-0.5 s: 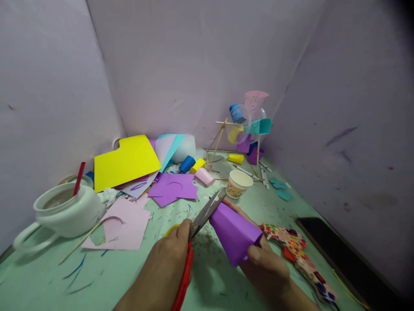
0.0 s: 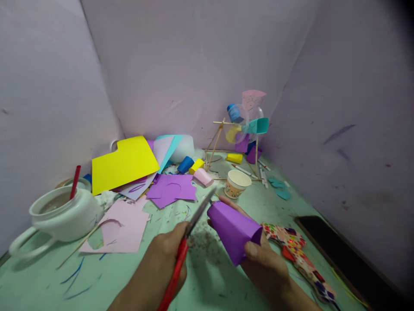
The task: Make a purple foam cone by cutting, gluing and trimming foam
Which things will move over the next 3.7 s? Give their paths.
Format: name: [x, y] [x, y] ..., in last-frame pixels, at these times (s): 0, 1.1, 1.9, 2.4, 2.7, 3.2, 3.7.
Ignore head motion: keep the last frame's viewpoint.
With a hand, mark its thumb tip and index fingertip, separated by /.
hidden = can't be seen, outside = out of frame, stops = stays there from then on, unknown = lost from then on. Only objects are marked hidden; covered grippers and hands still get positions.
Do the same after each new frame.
red and yellow handled scissors: [185, 239] [186, 236] [169, 225] [171, 229] [180, 232] [188, 238] [186, 239]
purple foam cone: [235, 231] [230, 233] [227, 233] [216, 260] [229, 233] [229, 236] [228, 238]
left hand: [181, 240]/[189, 233] [182, 247]/[194, 221] [177, 224]/[179, 215] [197, 228]/[187, 222] [181, 238]/[188, 211] [181, 253]/[189, 217] [182, 252]/[191, 221]
right hand: [248, 246]/[221, 199] [225, 281]/[219, 198] [221, 278]/[216, 199] outside/[200, 217] [244, 257]/[217, 201] [236, 269]/[217, 200] [233, 270]/[215, 201]

